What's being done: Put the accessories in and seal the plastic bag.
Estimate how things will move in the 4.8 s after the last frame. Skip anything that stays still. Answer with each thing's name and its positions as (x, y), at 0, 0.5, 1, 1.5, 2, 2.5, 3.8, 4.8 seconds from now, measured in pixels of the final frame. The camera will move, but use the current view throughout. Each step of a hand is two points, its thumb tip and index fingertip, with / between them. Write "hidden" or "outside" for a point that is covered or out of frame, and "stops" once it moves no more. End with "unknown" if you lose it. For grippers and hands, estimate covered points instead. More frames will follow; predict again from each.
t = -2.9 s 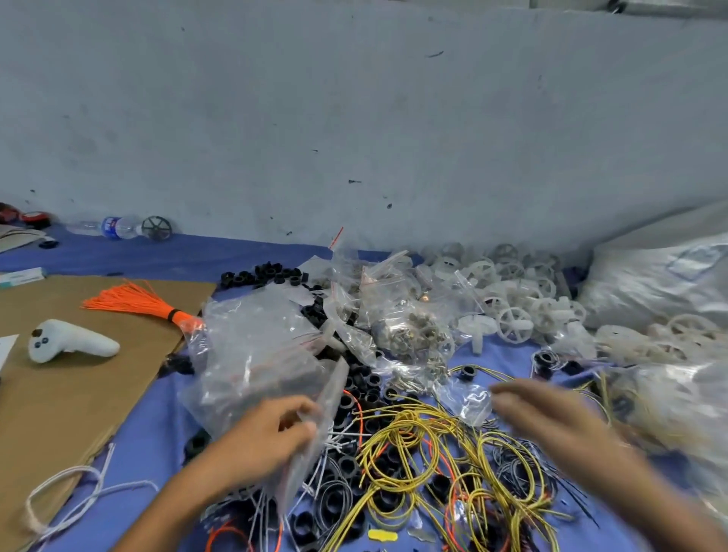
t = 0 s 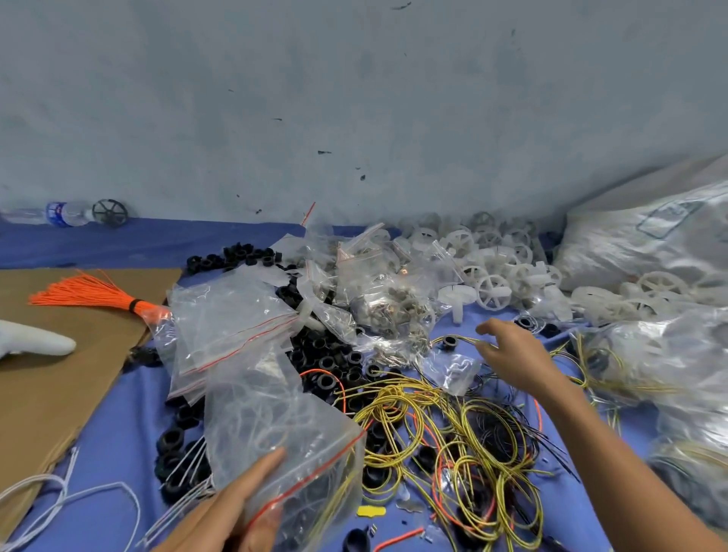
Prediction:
clear zip bag with red seal: hidden hidden (293, 440) (330, 493) (330, 493) (330, 493) (309, 510) (340, 513)
coiled yellow cable bundle: (487, 438) (498, 412) (518, 369) (419, 522) (404, 539) (393, 537) (304, 476) (336, 523)
black cable bundle: hidden hidden hidden hidden hidden (516, 462) (516, 462) (591, 383)

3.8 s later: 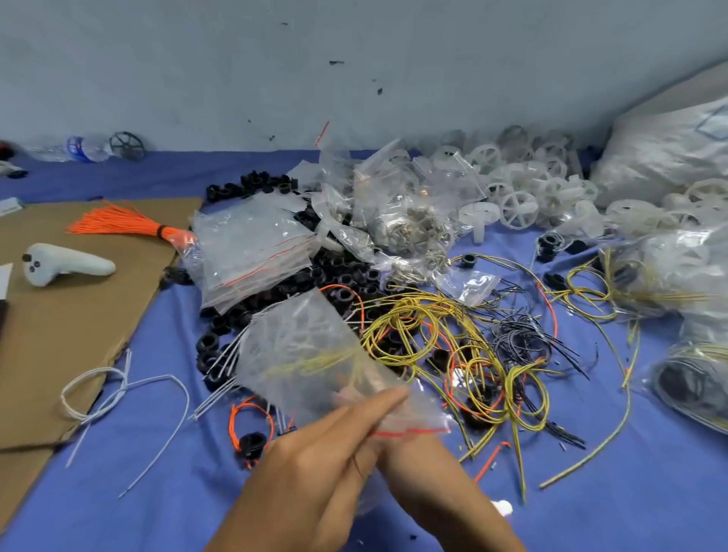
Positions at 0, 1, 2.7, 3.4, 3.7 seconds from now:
clear zip bag with red seal: (324, 373) (350, 368) hidden hidden (157, 302)
coiled yellow cable bundle: (324, 364) (349, 382) hidden hidden (132, 420)
black cable bundle: (523, 339) (612, 276) hidden hidden hidden
white cable bundle: hidden hidden (329, 325) (362, 315) (393, 305)
left hand: (376, 432)/(406, 382) (334, 373)/(348, 327) unknown
right hand: (371, 417)/(330, 422) (622, 279)/(607, 275) unknown

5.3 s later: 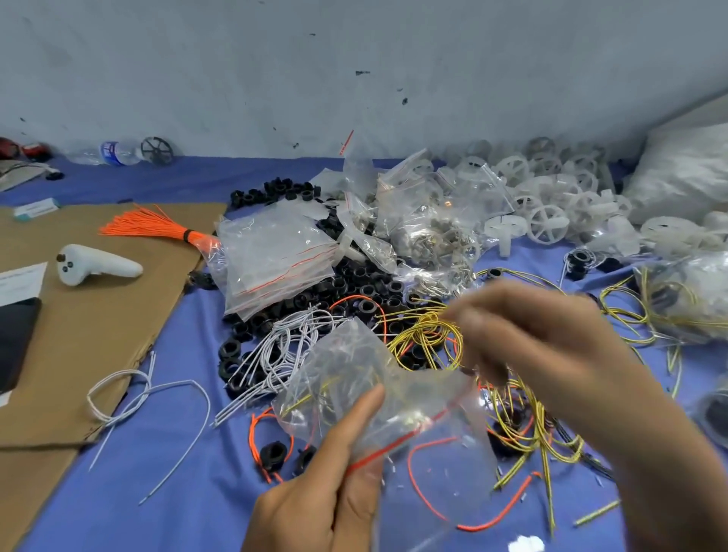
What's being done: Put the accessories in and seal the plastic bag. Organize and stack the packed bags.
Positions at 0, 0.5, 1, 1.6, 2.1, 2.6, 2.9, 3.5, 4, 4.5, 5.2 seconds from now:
clear zip bag with red seal: hidden hidden (415, 390) (417, 367) (407, 354) (398, 341) (364, 379) (350, 364) (338, 356) (343, 352) (348, 348)
coiled yellow cable bundle: hidden hidden (382, 399) (397, 384) (387, 376) (378, 369) hidden hidden hidden hidden hidden
white cable bundle: hidden hidden (373, 425) (383, 397) (373, 378) (364, 362) hidden hidden hidden hidden hidden
white plastic spoked wheels: (547, 224) (547, 224) (547, 224) (547, 224) (521, 207) (598, 180) (499, 205) (366, 353) (313, 367) (318, 374) (323, 381)
small packet of metal hardware: hidden hidden hidden hidden hidden hidden hidden hidden (461, 223) (441, 226) (479, 130)

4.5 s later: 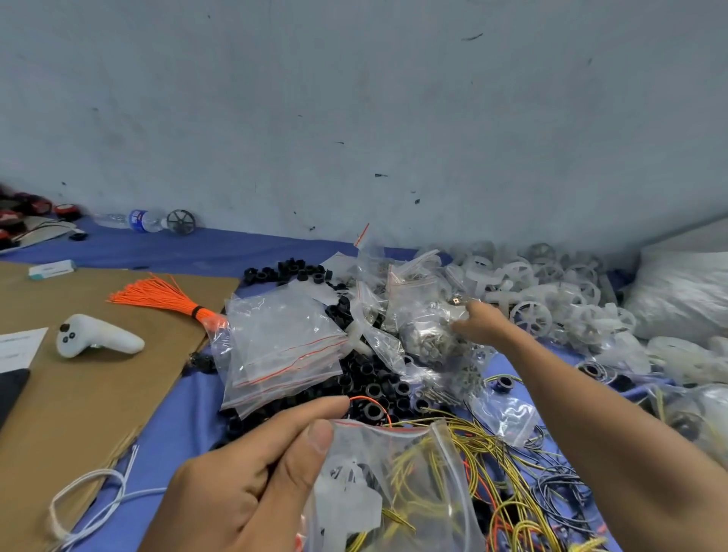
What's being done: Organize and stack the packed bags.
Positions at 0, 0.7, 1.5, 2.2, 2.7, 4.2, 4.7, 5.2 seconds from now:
clear zip bag with red seal: (368, 524) (367, 503) (363, 526) outside outside outside outside outside
small packet of metal hardware: (449, 324) (521, 308) hidden hidden hidden hidden hidden hidden
right hand: (454, 325)/(467, 312) (518, 305)/(516, 283) (426, 388)/(390, 384) (481, 431)/(434, 408) (547, 475)/(495, 420) (458, 476)/(472, 469) (534, 479)/(613, 488) outside

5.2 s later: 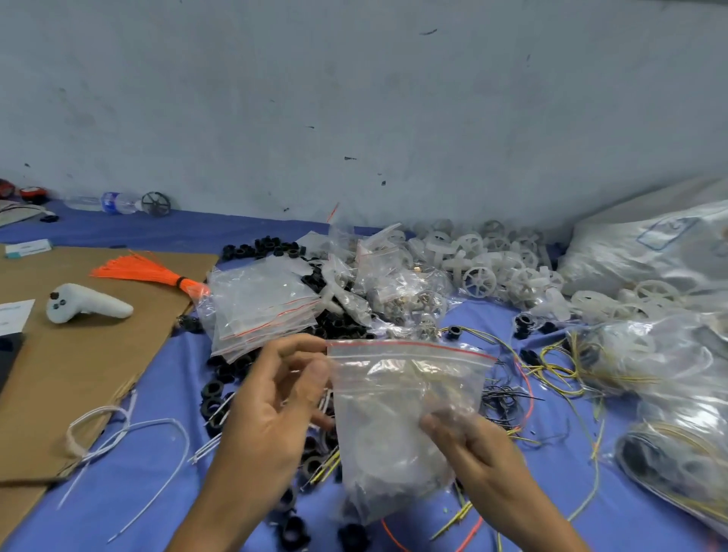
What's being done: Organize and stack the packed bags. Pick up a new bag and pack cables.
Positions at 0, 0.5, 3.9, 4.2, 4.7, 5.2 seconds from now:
clear zip bag with red seal: (398, 423) (522, 398) hidden hidden hidden hidden
clear zip bag with red seal: (264, 302) (264, 302) (300, 358) (267, 295) (301, 305) (306, 303)
white cable bundle: hidden hidden hidden (266, 404) (248, 407) (289, 368)
left hand: (325, 365)/(326, 350) (377, 432)/(389, 411) (260, 386)/(285, 371) (236, 322)/(251, 296) (276, 281)/(292, 274) (285, 285)/(298, 277)
right hand: (422, 418)/(425, 444) (559, 372)/(545, 412) (246, 496)/(210, 473) (334, 465)/(317, 446) (240, 416)/(236, 406) (287, 362)/(280, 362)

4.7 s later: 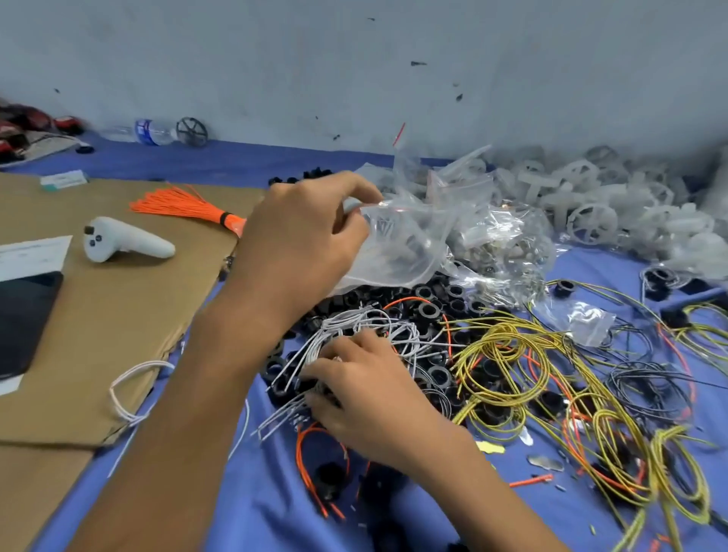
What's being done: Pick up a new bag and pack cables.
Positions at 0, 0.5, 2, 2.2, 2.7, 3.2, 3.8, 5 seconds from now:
clear zip bag with red seal: (387, 245) (397, 239) (398, 245) (398, 252) (402, 245) (408, 242) (375, 185) (375, 185)
white cable bundle: (318, 376) (379, 332) (474, 230) (402, 265) hidden hidden hidden hidden
coiled yellow cable bundle: (506, 362) (506, 362) (506, 362) (506, 362) (500, 360) (557, 245) (515, 230) (543, 229)
left hand: (359, 207)/(381, 198) (368, 216)/(386, 204) (384, 220)/(392, 224) (377, 217)/(390, 211) (368, 210)/(379, 200) (409, 229)/(396, 219) (454, 218)/(459, 201) (417, 274)/(411, 231)
right hand: (309, 386)/(303, 372) (373, 322)/(364, 322) (506, 210)/(492, 209) (457, 267)/(431, 239) (513, 346)/(504, 327) (605, 232)/(593, 221) (546, 202)/(501, 213) (594, 212)/(585, 252)

